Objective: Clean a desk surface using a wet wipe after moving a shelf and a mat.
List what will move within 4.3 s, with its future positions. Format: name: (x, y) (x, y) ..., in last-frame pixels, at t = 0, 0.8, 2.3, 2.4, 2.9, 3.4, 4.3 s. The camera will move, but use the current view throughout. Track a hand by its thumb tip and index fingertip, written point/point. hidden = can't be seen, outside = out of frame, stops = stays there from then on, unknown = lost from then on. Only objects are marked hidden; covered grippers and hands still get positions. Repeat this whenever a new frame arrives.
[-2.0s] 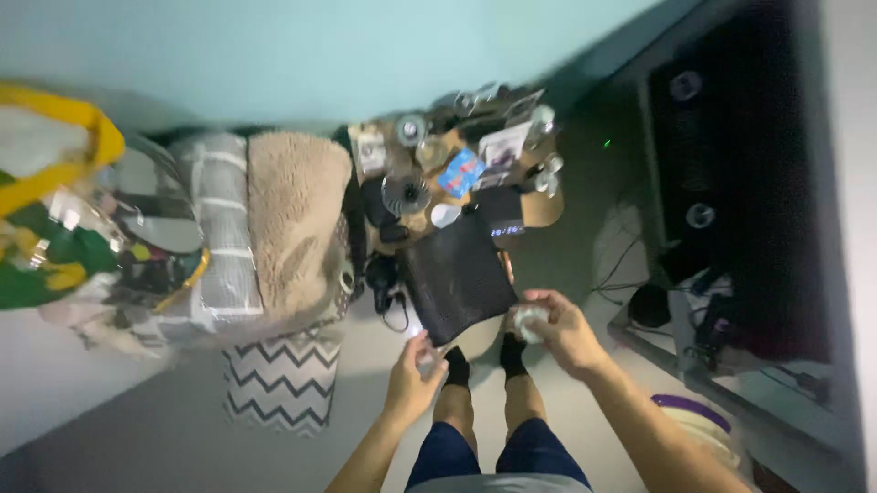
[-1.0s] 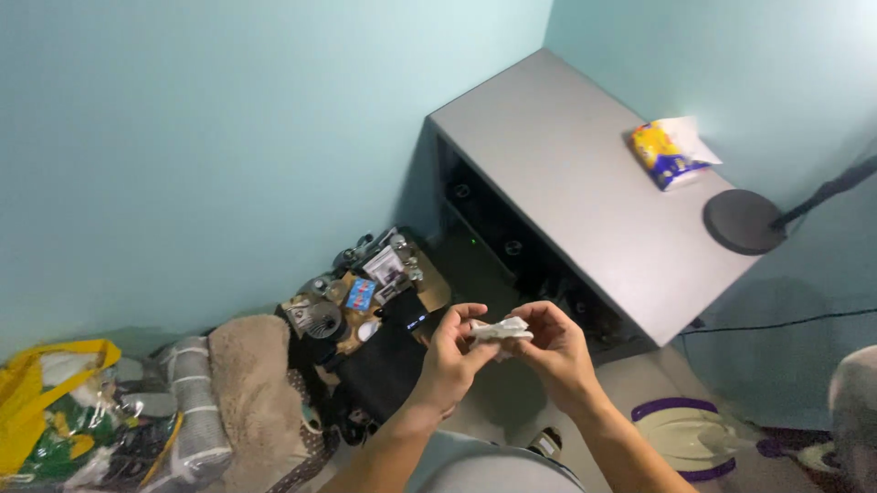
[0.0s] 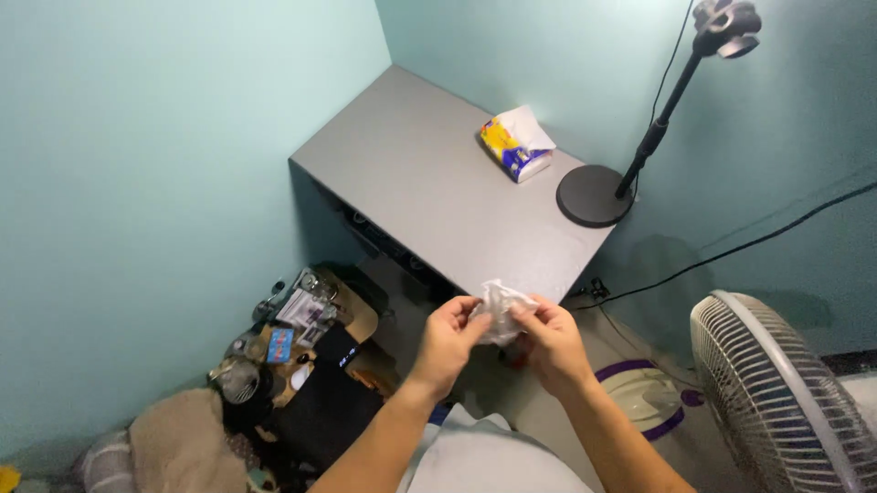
crumpled white wet wipe: (502, 310) (430, 199) (415, 217) (405, 219) (397, 200) (422, 175) (482, 233)
white dry tissue sheet: (528, 130) (528, 130) (528, 130) (523, 131) (503, 73) (422, 153) (485, 234)
left hand: (489, 315)/(491, 304) (410, 205)/(417, 201) (407, 211)/(417, 210) (397, 214)/(406, 213) (392, 192)/(400, 194) (422, 178)/(441, 182) (463, 186)/(486, 214)
right hand: (513, 310)/(503, 309) (465, 181)/(452, 190) (543, 161)/(546, 170) (540, 140)/(563, 144) (545, 83)/(542, 87) (420, 184)/(414, 187) (498, 239)/(491, 229)

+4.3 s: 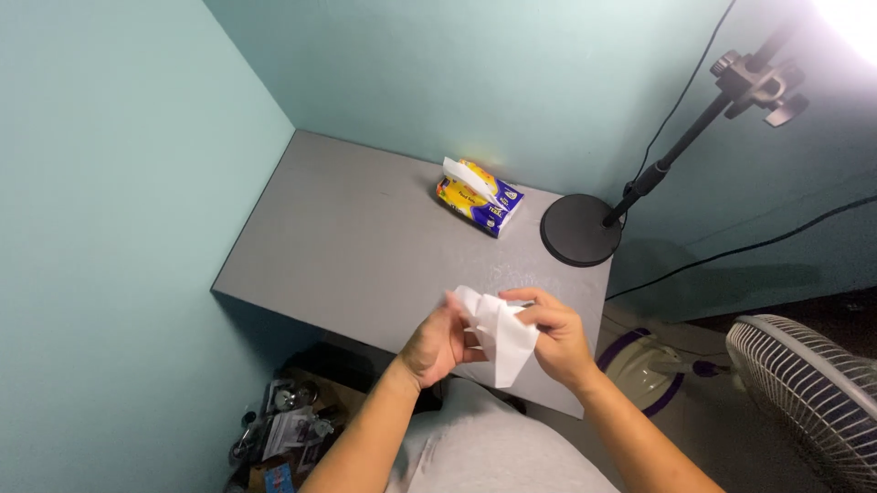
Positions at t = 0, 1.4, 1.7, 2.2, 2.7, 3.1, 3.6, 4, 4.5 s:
crumpled white wet wipe: (499, 333) (419, 236) (510, 292) (497, 262) (441, 208) (402, 208) (415, 202) (325, 186) (361, 191)
yellow and purple tissue pack: (478, 197) (478, 197) (478, 197) (453, 189) (288, 241) (288, 289) (267, 252) stops
left hand: (458, 292)/(492, 306) (353, 266)/(338, 230) (432, 230)/(417, 172) (439, 208)/(432, 192) (278, 284)/(267, 279) (276, 328)/(268, 317) (258, 285)/(250, 274) stops
right hand: (515, 328)/(504, 319) (376, 270)/(408, 237) (454, 310)/(497, 288) (449, 298)/(485, 264) (411, 252)/(429, 216) (363, 250)/(389, 212) (377, 238)/(409, 204) (296, 228)/(319, 192) (333, 228)/(353, 196)

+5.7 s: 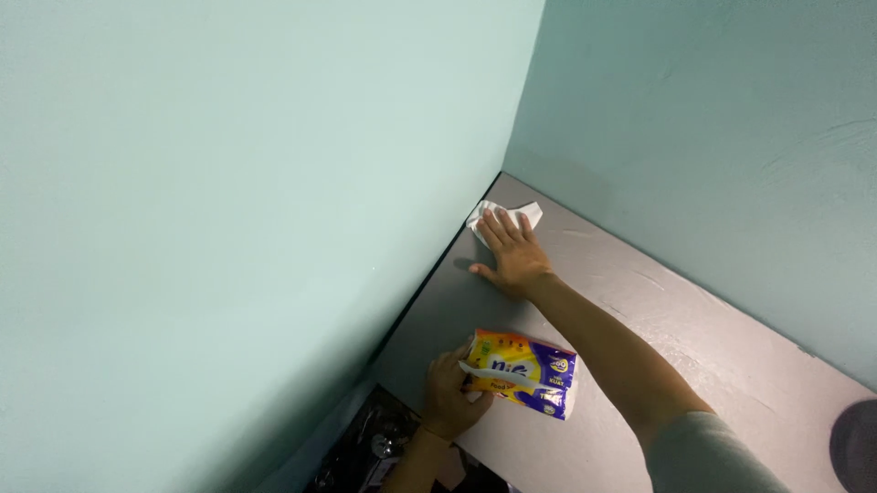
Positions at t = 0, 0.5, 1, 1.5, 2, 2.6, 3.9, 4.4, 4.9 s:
crumpled white wet wipe: (502, 218) (499, 214) (587, 275) (758, 429) (779, 451) (772, 433) (776, 401) (611, 278) (764, 357)
yellow and purple tissue pack: (521, 373) (520, 375) (521, 370) (533, 373) (532, 364) (630, 405) (641, 416) (646, 420) (641, 415)
left hand: (489, 391)/(475, 348) (488, 389)/(470, 339) (490, 387)/(482, 353) (503, 385)/(496, 356) (500, 376)/(493, 353) (586, 407)/(590, 374) (599, 415)/(600, 371) (608, 422)/(605, 377) (605, 422)/(601, 383)
right hand: (473, 271)/(480, 223) (471, 268)/(478, 221) (557, 332)/(569, 282) (690, 443)/(734, 415) (709, 440)/(754, 430) (701, 423)/(755, 421) (730, 437)/(760, 402) (605, 326)/(601, 288) (706, 384)/(753, 357)

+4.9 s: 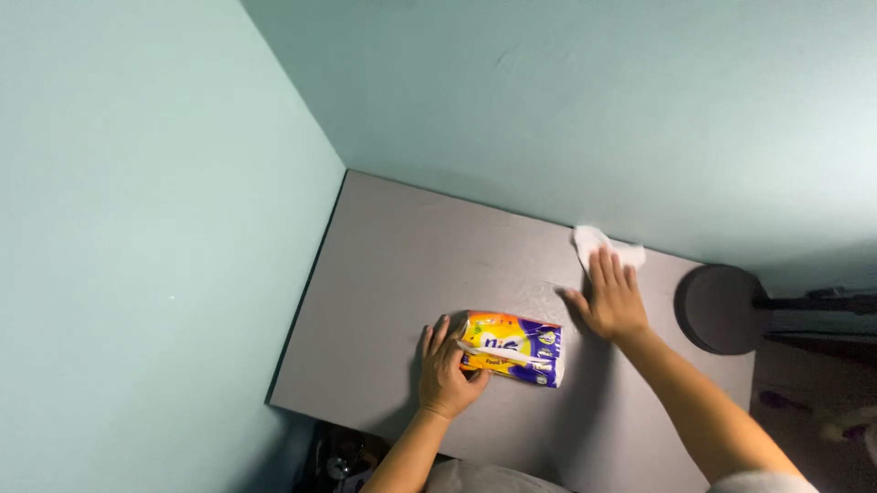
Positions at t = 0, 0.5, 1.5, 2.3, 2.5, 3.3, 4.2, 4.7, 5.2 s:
crumpled white wet wipe: (603, 248) (658, 388) (441, 188) (472, 200) (389, 185) (335, 189) (422, 187) (553, 218) (636, 256)
yellow and purple tissue pack: (511, 348) (505, 350) (455, 333) (450, 333) (453, 330) stops
left hand: (486, 368)/(471, 335) (478, 364)/(462, 339) (435, 347)/(411, 320) (426, 352)/(405, 315) (428, 354)/(406, 314) (432, 357)/(405, 313) (435, 347)/(419, 313) stops
right hand: (567, 291)/(597, 250) (611, 412)/(645, 383) (423, 235)/(436, 189) (459, 255)/(471, 205) (380, 246)/(384, 195) (336, 250)/(330, 201) (409, 249)/(415, 199) (508, 252)/(546, 217) (572, 285)/(617, 251)

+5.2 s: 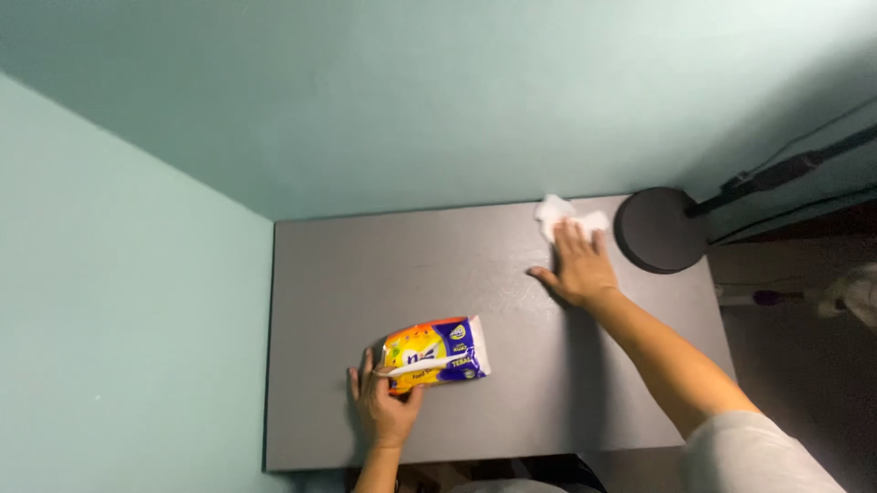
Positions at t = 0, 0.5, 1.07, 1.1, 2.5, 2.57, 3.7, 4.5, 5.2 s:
crumpled white wet wipe: (567, 219) (577, 227) (636, 266) (635, 261) (692, 330) (653, 358) (326, 417) (321, 336) (438, 299)
yellow and purple tissue pack: (434, 353) (438, 350) (443, 342) (444, 342) (544, 349) (526, 345) outside outside outside
left hand: (418, 383)/(391, 362) (422, 382)/(393, 360) (434, 374)/(407, 357) (436, 374)/(409, 358) (539, 377)/(517, 372) (519, 382)/(497, 377) outside outside outside
right hand: (522, 270)/(550, 221) (532, 260)/(570, 227) (581, 314)/(622, 269) (580, 308)/(625, 264) (656, 392)/(680, 332) (648, 430)/(657, 364) (350, 480)/(332, 418) (331, 383)/(317, 336) (425, 358)/(434, 297)

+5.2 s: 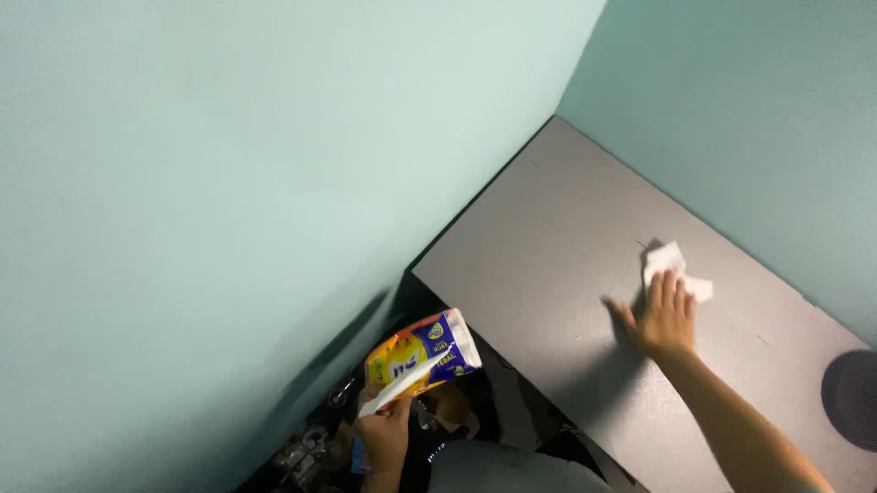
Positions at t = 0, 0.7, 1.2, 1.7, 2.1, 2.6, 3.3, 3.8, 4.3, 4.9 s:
crumpled white wet wipe: (673, 273) (801, 437) outside outside outside outside outside outside outside outside
yellow and purple tissue pack: (422, 355) (513, 333) (583, 416) outside outside (676, 417) (719, 398) (719, 400) (711, 393) (712, 395)
left hand: (409, 396)/(397, 390) (489, 359)/(475, 346) (559, 442)/(541, 426) outside outside (641, 420)/(630, 404) (678, 389)/(679, 373) stops
right hand: (611, 301)/(662, 270) (722, 409)/(790, 435) outside outside outside outside (857, 376)/outside outside (853, 349)/outside (832, 382)/outside

